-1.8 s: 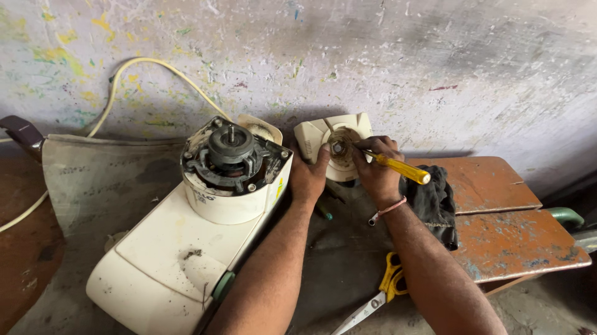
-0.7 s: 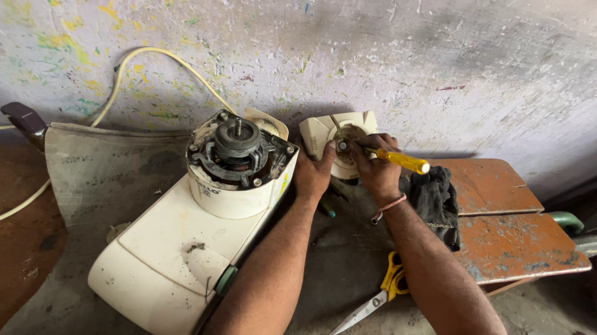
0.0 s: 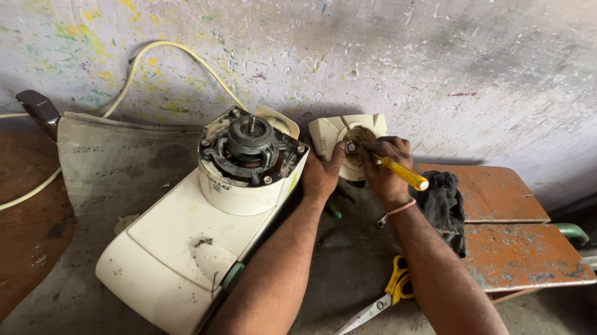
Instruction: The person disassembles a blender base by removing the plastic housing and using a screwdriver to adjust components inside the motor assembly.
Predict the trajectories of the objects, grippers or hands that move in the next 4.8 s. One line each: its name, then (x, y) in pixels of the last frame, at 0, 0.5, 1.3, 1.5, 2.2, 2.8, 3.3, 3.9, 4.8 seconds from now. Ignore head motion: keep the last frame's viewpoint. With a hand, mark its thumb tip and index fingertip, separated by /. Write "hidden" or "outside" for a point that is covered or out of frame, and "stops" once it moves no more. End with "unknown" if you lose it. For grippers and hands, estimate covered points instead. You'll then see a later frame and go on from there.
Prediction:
yellow-handled screwdriver: (394, 167) (399, 165) (399, 161) (401, 161) (406, 165) (404, 165) (399, 164) (402, 160) (412, 161)

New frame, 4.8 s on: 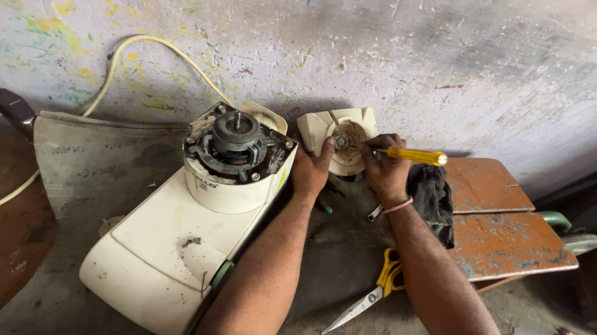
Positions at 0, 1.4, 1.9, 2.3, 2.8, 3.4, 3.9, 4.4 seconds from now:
yellow-handled screwdriver: (403, 154) (386, 141) (394, 151) (381, 156) (380, 161) (382, 158) (380, 163) (370, 171)
right hand: (358, 148)/(363, 147) (343, 151)/(349, 145) (349, 158)/(355, 151) (346, 145)/(352, 137) (346, 145)/(351, 134) (345, 147)/(351, 137) (341, 150)/(344, 141) (341, 145)/(343, 136)

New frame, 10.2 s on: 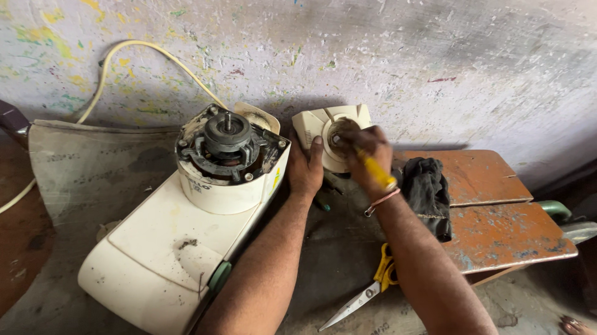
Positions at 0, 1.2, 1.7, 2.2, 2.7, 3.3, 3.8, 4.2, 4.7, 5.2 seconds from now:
yellow-handled screwdriver: (368, 163) (376, 158) (453, 151) (468, 155) (455, 158) (391, 169) (390, 164) (387, 160) (385, 163) (382, 163)
cream plastic housing cover: (333, 136) (333, 135) (337, 137) (360, 128) (336, 133) (331, 133) stops
left hand: (321, 140)/(292, 130) (321, 139)/(292, 129) (342, 144)/(297, 123) (361, 162)/(367, 123) (342, 146)/(303, 124) (326, 140)/(291, 124) (325, 141)/(290, 125) (325, 142)/(291, 129) stops
right hand: (340, 141)/(342, 132) (339, 148)/(340, 136) (412, 127)/(412, 128) (431, 127)/(429, 130) (412, 128)/(415, 125) (353, 150)/(355, 142) (352, 149)/(353, 142) (350, 150)/(351, 143) (349, 149)/(350, 142) (350, 145)/(351, 138)

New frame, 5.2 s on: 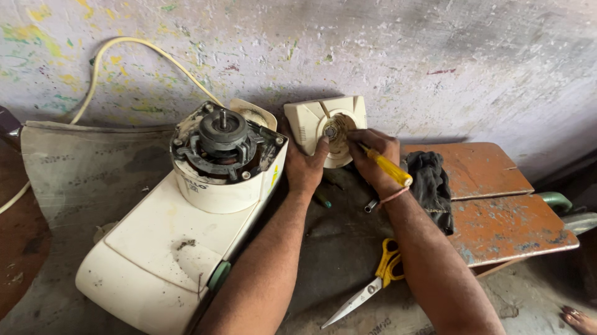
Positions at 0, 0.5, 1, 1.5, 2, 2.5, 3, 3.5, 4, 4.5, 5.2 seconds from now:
yellow-handled screwdriver: (382, 161) (382, 162) (376, 162) (382, 158) (390, 154) (379, 159) (394, 151) (371, 165) (374, 158) (363, 170) (393, 133)
right hand: (349, 143)/(350, 136) (348, 144)/(349, 136) (348, 141)/(346, 131) (352, 146)/(349, 136) (351, 141)/(350, 132) (347, 139)/(345, 130) (345, 146)/(344, 138) (344, 146)/(342, 137) (345, 145)/(344, 138) (341, 137)/(339, 129) (345, 145)/(343, 138)

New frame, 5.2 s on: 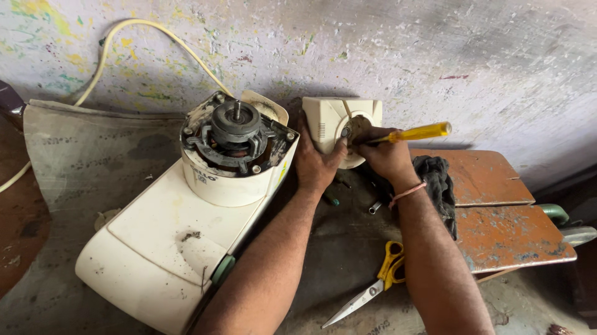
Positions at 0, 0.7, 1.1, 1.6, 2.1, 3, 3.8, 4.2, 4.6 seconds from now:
yellow-handled screwdriver: (407, 135) (379, 136) (493, 155) (480, 151) (467, 169) (475, 181) stops
black cloth rag: (436, 191) (436, 191) (436, 191) (436, 191) (430, 194) (413, 158) (415, 156) (414, 160) (418, 162)
left hand: (344, 144)/(301, 113) (344, 144)/(299, 115) (344, 143)/(299, 114) (346, 147)/(302, 118) (345, 147)/(301, 118) (344, 146)/(305, 116) (340, 142)/(300, 115) (337, 133)/(298, 115) (338, 133)/(307, 115)
right hand: (357, 143)/(356, 136) (352, 140)/(353, 133) (443, 129)/(439, 127) (470, 169)/(479, 174) (444, 180)/(456, 187) (354, 153)/(345, 129) (351, 139)/(349, 123) (342, 178)/(343, 135) (342, 175)/(341, 136)

